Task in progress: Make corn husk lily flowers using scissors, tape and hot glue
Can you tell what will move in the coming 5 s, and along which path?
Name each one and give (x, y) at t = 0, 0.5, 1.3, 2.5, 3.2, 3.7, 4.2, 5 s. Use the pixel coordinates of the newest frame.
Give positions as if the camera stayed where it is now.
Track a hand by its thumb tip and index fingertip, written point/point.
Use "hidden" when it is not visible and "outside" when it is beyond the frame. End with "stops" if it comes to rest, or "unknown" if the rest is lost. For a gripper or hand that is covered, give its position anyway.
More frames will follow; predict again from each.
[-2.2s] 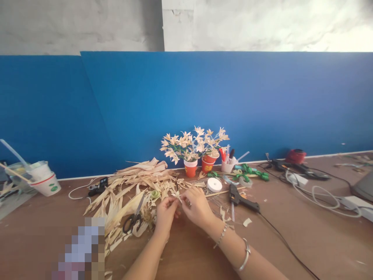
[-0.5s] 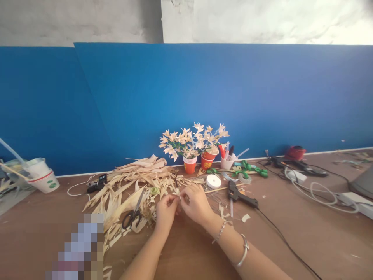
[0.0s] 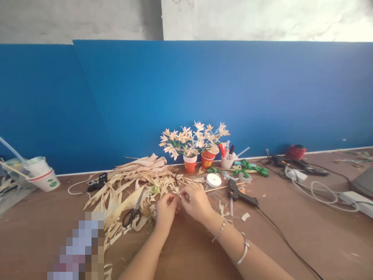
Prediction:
right hand: (185, 195)/(182, 197) (186, 187)/(185, 192) (184, 194)/(185, 198) (183, 197)/(183, 201) (181, 197)/(181, 199) (180, 198)/(179, 201) (183, 191)/(185, 198) (179, 195)/(184, 201)

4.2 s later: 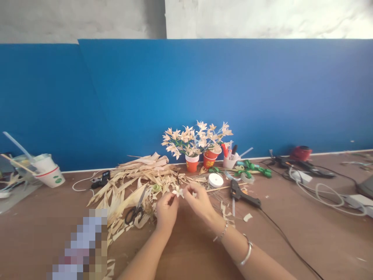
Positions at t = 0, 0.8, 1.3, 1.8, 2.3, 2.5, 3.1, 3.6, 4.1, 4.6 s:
black-handled scissors: (136, 210) (136, 210) (136, 210) (136, 210) (136, 210) (136, 210) (141, 202) (144, 196) (172, 184) (181, 188)
small corn husk flower: (178, 192) (176, 192) (178, 193) (179, 192) (180, 192) (180, 192) (149, 170) (145, 164) (173, 173) (172, 172)
left hand: (177, 195)/(179, 201) (176, 195)/(177, 203) (176, 197)/(178, 205) (177, 197)/(179, 202) (179, 197)/(179, 200) (178, 197)/(178, 200) (153, 173)/(153, 176) (151, 167)/(152, 166) (177, 174)/(178, 175) (177, 173)/(178, 173)
right hand: (185, 190)/(187, 197) (181, 194)/(186, 200) (184, 194)/(186, 197) (184, 194)/(186, 196) (186, 193)/(187, 196) (186, 191)/(188, 196) (152, 206)/(152, 208) (145, 201)/(147, 206) (176, 188)/(179, 193) (183, 192)/(179, 187)

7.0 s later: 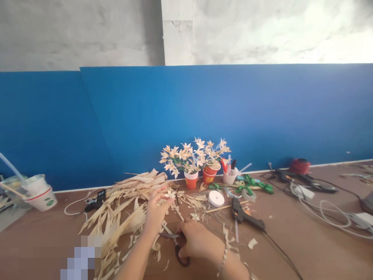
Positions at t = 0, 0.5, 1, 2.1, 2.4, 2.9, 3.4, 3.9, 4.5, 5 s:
black-handled scissors: (179, 243) (179, 241) (179, 241) (179, 241) (179, 241) (178, 242) (182, 231) (196, 198) (193, 200) (183, 215)
small corn husk flower: (170, 194) (179, 203) hidden hidden hidden hidden hidden hidden hidden hidden
wide corn husk piece: hidden hidden hidden hidden hidden (143, 199) (138, 190) (171, 196) (172, 214) (156, 190)
left hand: (171, 198)/(169, 202) (177, 206)/(177, 209) (165, 200)/(169, 199) (153, 192)/(153, 194) (145, 219)/(145, 220) (136, 206)/(139, 206) (142, 188)/(145, 195) (178, 227)/(175, 201) (166, 204)/(163, 192) (150, 194)/(150, 197)
right hand: (185, 260)/(180, 239) (185, 203)/(187, 207) (202, 205)/(199, 207) (188, 216)/(184, 215) (197, 208)/(196, 209) (186, 245)/(182, 238) (187, 240)/(182, 236) (185, 196)/(190, 195) (182, 204)/(187, 197) (174, 220)/(177, 216)

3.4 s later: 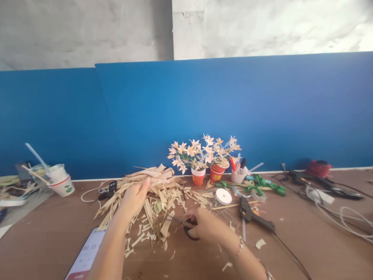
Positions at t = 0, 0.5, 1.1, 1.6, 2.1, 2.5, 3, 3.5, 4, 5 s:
black-handled scissors: (188, 225) (203, 195) (200, 196) (190, 210) (185, 211) (184, 210) (184, 211) (183, 211) (185, 214) (187, 209)
wide corn husk piece: (147, 184) (179, 191) (178, 208) (163, 184) (166, 187) (166, 189) (167, 190) (169, 198) (169, 200) (175, 208)
left hand: (151, 181)/(153, 188) (185, 221)/(182, 196) (174, 199)/(171, 186) (158, 188)/(158, 191) (164, 192)/(163, 196) (164, 189)/(161, 198) (165, 189)/(161, 202) (171, 195)/(165, 208) (169, 197)/(164, 206) (165, 206)/(155, 192)
right hand: (193, 234)/(188, 230) (192, 192)/(197, 192) (189, 199)/(194, 193) (180, 213)/(184, 211) (175, 217)/(179, 217) (174, 216)/(181, 216) (174, 216)/(182, 216) (174, 215)/(180, 215) (173, 217)/(182, 218) (181, 216)/(182, 206)

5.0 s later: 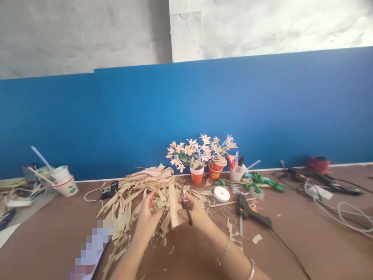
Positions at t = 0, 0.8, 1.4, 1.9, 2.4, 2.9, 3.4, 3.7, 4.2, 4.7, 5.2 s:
black-handled scissors: (186, 206) (183, 209) (185, 210) (183, 210) (190, 201) (191, 202) (181, 212) (181, 211) (181, 210) (182, 211) (185, 214)
wide corn husk piece: (174, 205) (167, 201) (169, 223) (168, 220) (160, 196) (155, 188) (160, 191) stops
left hand: (164, 203)/(155, 191) (173, 214)/(170, 207) (178, 217)/(176, 213) (177, 214)/(176, 213) (170, 192)/(170, 189) (164, 183)/(163, 186) (164, 184)/(160, 179) (163, 183)/(159, 178) (162, 183)/(159, 178) (163, 182)/(163, 180) (167, 183)/(168, 184)
right hand: (180, 213)/(180, 204) (177, 215)/(179, 206) (175, 220)/(178, 209) (175, 219)/(177, 211) (186, 209)/(183, 207) (186, 208)/(186, 208) (175, 216)/(176, 220) (175, 214)/(177, 219) (175, 213)/(179, 219) (177, 218)/(182, 222) (179, 222)/(183, 226)

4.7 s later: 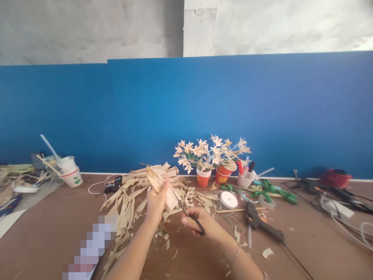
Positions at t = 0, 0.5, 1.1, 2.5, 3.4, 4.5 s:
black-handled scissors: (188, 215) (190, 218) (191, 221) (190, 224) (191, 219) (189, 219)
left hand: (169, 182)/(168, 180) (172, 183)/(173, 184) (176, 186)/(176, 188) (173, 186)/(169, 197) (165, 182)/(167, 184) unknown
right hand: (182, 221)/(186, 225) (184, 226)/(187, 230) (185, 231)/(189, 233) (183, 235)/(188, 233) (181, 230)/(188, 227) (180, 225)/(186, 226)

